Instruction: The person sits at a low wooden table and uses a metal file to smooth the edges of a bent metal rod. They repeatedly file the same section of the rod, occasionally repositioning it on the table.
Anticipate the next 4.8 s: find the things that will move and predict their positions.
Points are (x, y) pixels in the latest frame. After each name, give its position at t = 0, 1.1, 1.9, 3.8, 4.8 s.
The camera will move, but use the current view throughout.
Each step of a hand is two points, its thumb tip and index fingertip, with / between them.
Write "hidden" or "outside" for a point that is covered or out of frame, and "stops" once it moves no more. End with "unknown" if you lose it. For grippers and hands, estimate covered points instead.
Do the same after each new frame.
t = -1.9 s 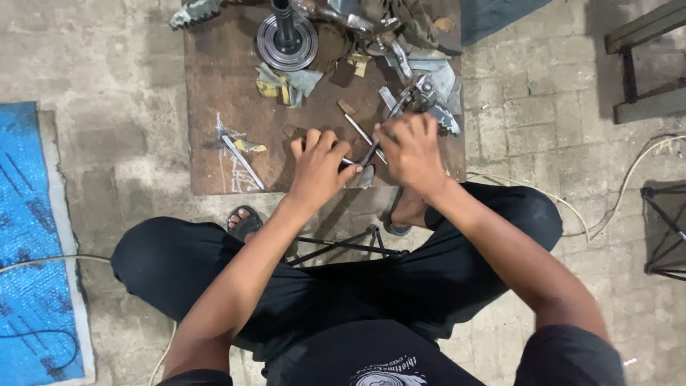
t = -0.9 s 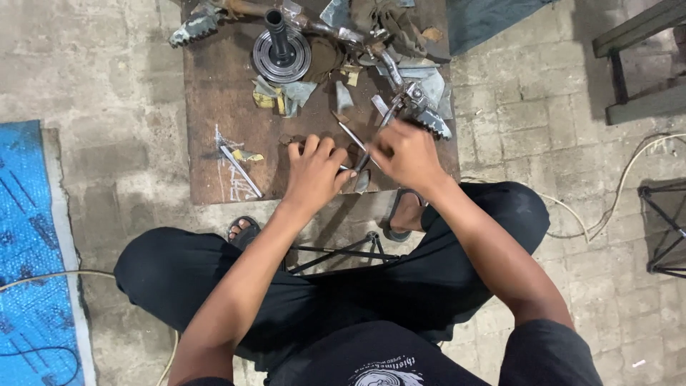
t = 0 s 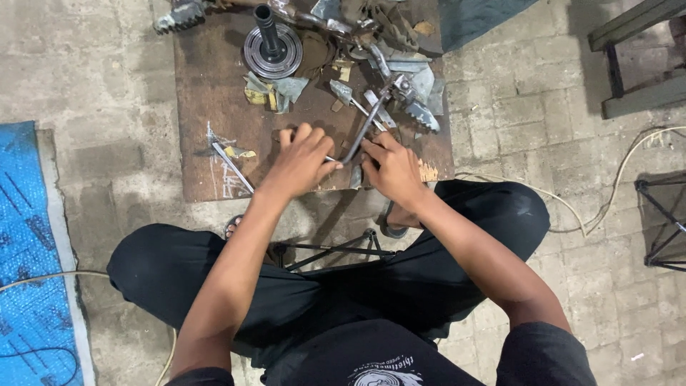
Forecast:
bent metal rod: (358, 140) (375, 115) stops
gray cloth rag: (390, 25) (390, 25) outside hidden outside
dark wooden wire brush: hidden (429, 36) (429, 36) (438, 32) (412, 21)
left hand: (335, 166)/(328, 158) (362, 23)/outside outside unknown
right hand: (365, 154)/(362, 146) (383, 110)/(385, 117) (371, 112)/(374, 114) (427, 56)/(430, 57) (420, 45)/(423, 46)

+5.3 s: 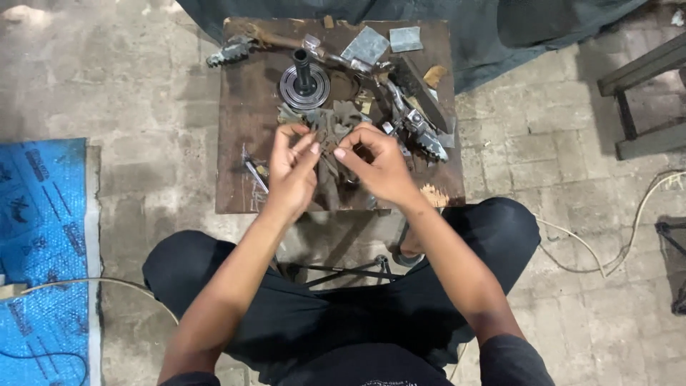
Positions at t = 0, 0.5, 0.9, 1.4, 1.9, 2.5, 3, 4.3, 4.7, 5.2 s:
bent metal rod: (379, 157) (379, 157) (379, 157) (379, 157) (379, 157) (379, 157) (372, 171) (373, 162) stops
gray cloth rag: (329, 148) (323, 159) (315, 163) (317, 142) (313, 149) (298, 134) (305, 137) (288, 147) stops
left hand: (317, 143)/(301, 130) (308, 147)/(301, 135) (297, 156)/(289, 146) (294, 150)/(289, 144) (308, 158)/(298, 149) (266, 133)/(257, 136) (328, 175)/(339, 165) (352, 207)/(344, 169) stops
right hand: (337, 150)/(342, 149) (350, 150)/(353, 152) (338, 163)/(337, 167) (322, 204)/(323, 201) (342, 169)/(342, 170) (341, 184)/(341, 186) (387, 162)/(383, 157) (364, 206)/(369, 164) (356, 226)/(357, 176) (356, 223)/(357, 173)

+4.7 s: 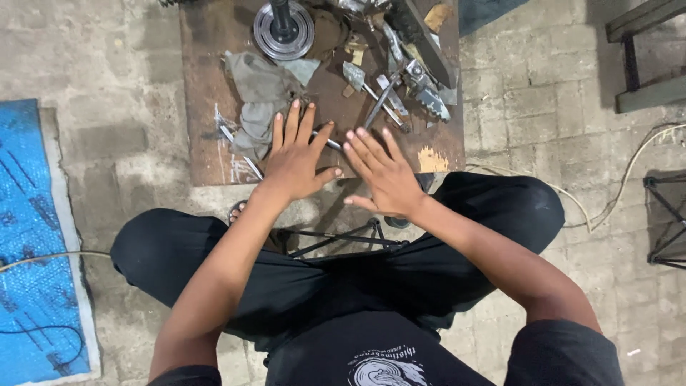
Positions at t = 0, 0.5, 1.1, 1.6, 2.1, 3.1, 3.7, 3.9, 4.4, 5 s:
left hand: (340, 170)/(331, 124) (340, 168)/(332, 122) (340, 168)/(332, 123) (343, 163)/(332, 122) (342, 166)/(331, 123) (344, 168)/(335, 124) (351, 148)/(355, 133) (349, 149)/(356, 136) (345, 149)/(351, 133) (347, 152)/(346, 150)
right hand: (343, 192)/(346, 135) (343, 188)/(346, 131) (339, 197)/(341, 142) (341, 185)/(352, 130) (345, 175)/(357, 124) (374, 135)/(381, 136) (372, 137)/(365, 143) (364, 143)/(357, 149) (352, 153)/(350, 147) (358, 151)/(356, 150)

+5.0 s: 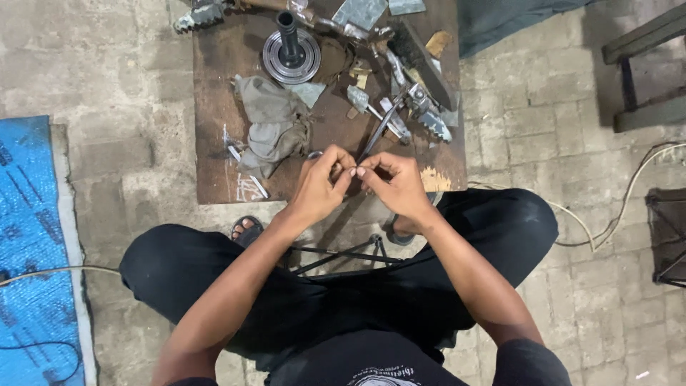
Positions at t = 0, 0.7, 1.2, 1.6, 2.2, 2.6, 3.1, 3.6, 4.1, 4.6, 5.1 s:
left hand: (351, 170)/(349, 168) (349, 172)/(335, 159) stops
right hand: (362, 169)/(359, 168) (372, 150)/(375, 149) (370, 154)/(373, 153) (370, 151)/(373, 150) (371, 159)/(372, 157) (376, 148)/(380, 148) (376, 149)/(379, 148) (377, 148)/(380, 148) (374, 147)/(377, 147) (368, 155)/(370, 155) (371, 156)/(372, 153)

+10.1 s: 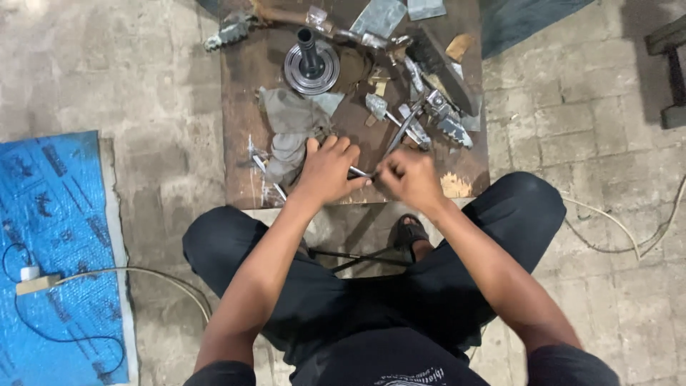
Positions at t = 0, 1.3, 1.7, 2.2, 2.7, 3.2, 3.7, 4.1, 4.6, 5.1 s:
right hand: (385, 162)/(386, 162) (388, 165)/(388, 164) (394, 156)/(392, 157) (389, 164)/(392, 168) (394, 152)/(399, 161) (391, 160)/(392, 160) (383, 170)/(386, 169) (389, 163)/(392, 164) (381, 168)/(386, 171) (395, 151)/(394, 156)

